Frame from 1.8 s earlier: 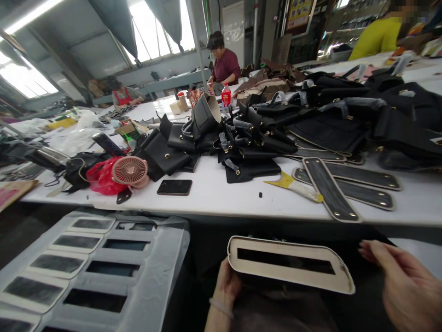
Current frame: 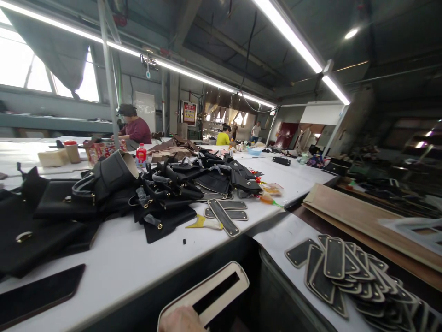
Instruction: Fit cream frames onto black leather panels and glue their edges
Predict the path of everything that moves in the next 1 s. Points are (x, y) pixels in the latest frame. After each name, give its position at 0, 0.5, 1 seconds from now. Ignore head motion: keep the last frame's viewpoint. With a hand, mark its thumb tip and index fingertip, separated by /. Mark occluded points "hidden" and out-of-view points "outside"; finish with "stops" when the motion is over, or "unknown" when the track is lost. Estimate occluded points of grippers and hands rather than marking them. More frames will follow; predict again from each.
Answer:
right hand: outside outside (231, 262)/(231, 258)

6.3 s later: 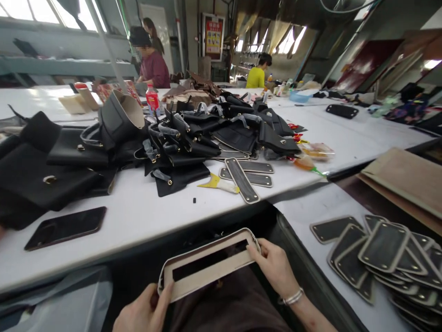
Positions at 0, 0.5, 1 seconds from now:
black leather bag with cream base frame: (209, 265) (216, 261) (219, 260)

